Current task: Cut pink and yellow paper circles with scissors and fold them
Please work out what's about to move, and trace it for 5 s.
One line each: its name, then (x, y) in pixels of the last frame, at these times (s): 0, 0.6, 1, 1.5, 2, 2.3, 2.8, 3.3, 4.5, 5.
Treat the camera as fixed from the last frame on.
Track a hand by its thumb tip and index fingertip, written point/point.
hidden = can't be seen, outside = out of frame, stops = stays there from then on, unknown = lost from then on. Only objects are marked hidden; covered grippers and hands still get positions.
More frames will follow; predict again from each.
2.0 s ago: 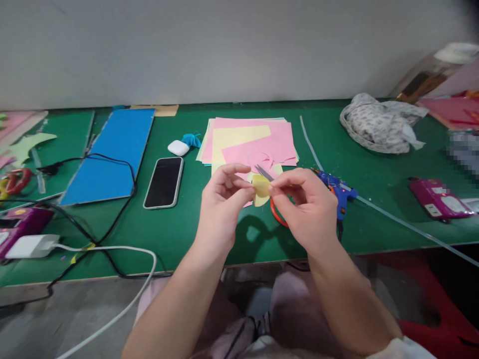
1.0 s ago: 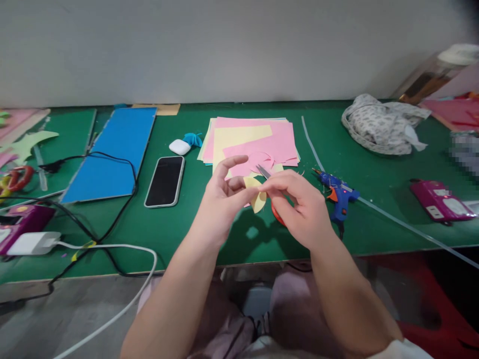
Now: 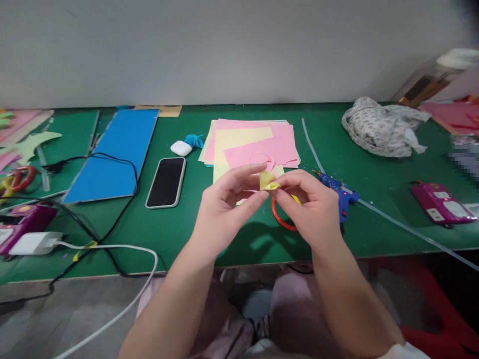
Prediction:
small yellow paper circle: (269, 182) (272, 189) (277, 191) (279, 192) (279, 192) (281, 192) (283, 192) (284, 192) (285, 194) (282, 195)
left hand: (271, 196)/(268, 168) (270, 196)/(278, 176) (271, 201)/(277, 183) (267, 196)/(283, 187) (266, 197)/(283, 190) (273, 197)/(276, 180) (271, 196)/(276, 186) (263, 193)/(273, 186) (269, 197)/(277, 193) (270, 198)/(280, 192)
right hand: (271, 189)/(270, 190) (281, 190)/(277, 188) (279, 190)/(278, 191) (279, 185)/(280, 193) (275, 191)/(277, 191) (280, 189)/(283, 192) (281, 190)/(286, 193) (284, 189)/(288, 194) (284, 191)/(287, 197) (283, 194)/(284, 198)

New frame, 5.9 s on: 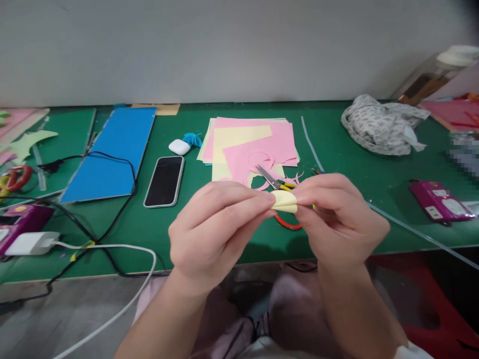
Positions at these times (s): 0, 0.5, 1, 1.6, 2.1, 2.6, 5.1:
small yellow paper circle: (284, 200) (285, 202) (285, 202) (285, 202) (285, 202) (284, 202) (267, 206)
left hand: (270, 209)/(279, 202) (269, 208)/(276, 199) (265, 207)/(273, 202) (261, 205)/(270, 203) (269, 208)/(275, 199) (268, 207)/(274, 202) unknown
right hand: (287, 199)/(285, 202) (289, 199)/(291, 204) (287, 199)/(291, 205) (289, 198)/(292, 205) (288, 198)/(291, 205) (286, 199)/(289, 206) (276, 202)/(271, 208)

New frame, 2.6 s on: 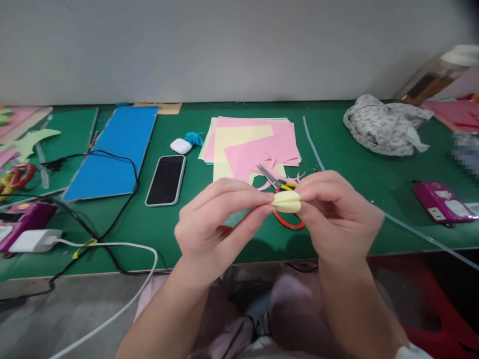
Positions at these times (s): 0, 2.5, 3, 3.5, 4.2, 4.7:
small yellow paper circle: (287, 201) (269, 205) (267, 204) (273, 198) (270, 197) (275, 200)
right hand: (288, 198)/(291, 205) (278, 201)/(274, 207) (274, 203)/(272, 207) (277, 199)/(279, 201) (277, 195)/(276, 202) (280, 196)/(279, 202)

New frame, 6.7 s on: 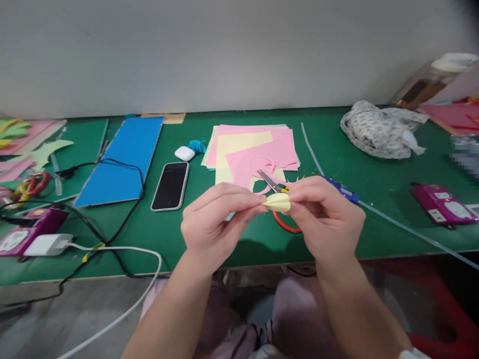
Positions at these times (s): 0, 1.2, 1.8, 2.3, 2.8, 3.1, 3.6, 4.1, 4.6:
small yellow paper circle: (278, 202) (277, 198) (277, 199) (276, 196) (273, 196) (270, 194) (284, 203) (277, 199) (274, 200)
left hand: (265, 204)/(267, 203) (264, 201)/(267, 193) (264, 200)/(269, 197) (260, 198)/(263, 194) (260, 196)/(261, 198) (254, 202)/(262, 202) (264, 215)/(276, 212) (269, 204)/(275, 192) (270, 205)/(276, 197)
right hand: (281, 200)/(282, 205) (282, 196)/(284, 200) (283, 197)/(283, 199) (279, 194)/(282, 193) (279, 196)/(277, 200) (282, 194)/(285, 203) (284, 194)/(288, 211) (285, 196)/(282, 205) (283, 198)/(276, 201)

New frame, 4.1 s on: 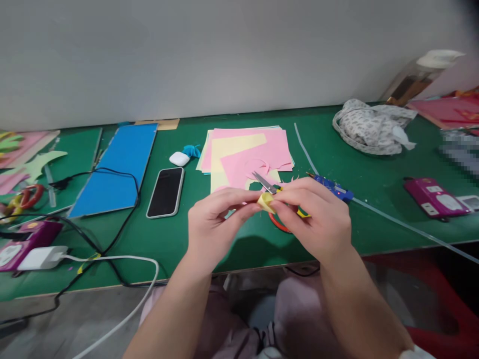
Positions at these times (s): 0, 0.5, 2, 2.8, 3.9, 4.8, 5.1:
left hand: (259, 206)/(264, 195) (261, 208)/(264, 200) (258, 204)/(254, 202) (263, 212)/(266, 207) (257, 199)/(260, 199) (261, 201)/(264, 206) (259, 203)/(261, 208)
right hand: (274, 198)/(272, 208) (272, 200)/(264, 204) (269, 213)/(269, 200) (270, 207)/(270, 204) (267, 200)/(269, 207) stops

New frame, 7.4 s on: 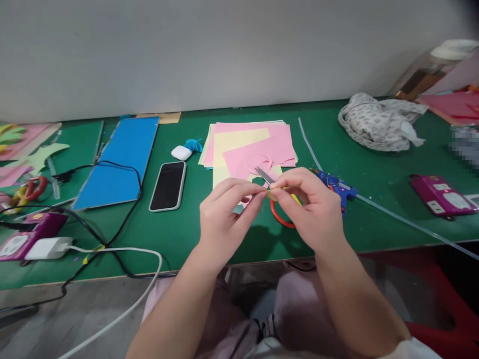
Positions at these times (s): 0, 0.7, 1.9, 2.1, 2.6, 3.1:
small yellow paper circle: (270, 193) (269, 198) (265, 192) (266, 194) (266, 194) (259, 186)
left hand: (264, 193)/(266, 195) (259, 197)/(265, 202) (258, 194)/(262, 189) (259, 196)/(265, 193) (262, 196)/(264, 195) (257, 182)/(248, 174)

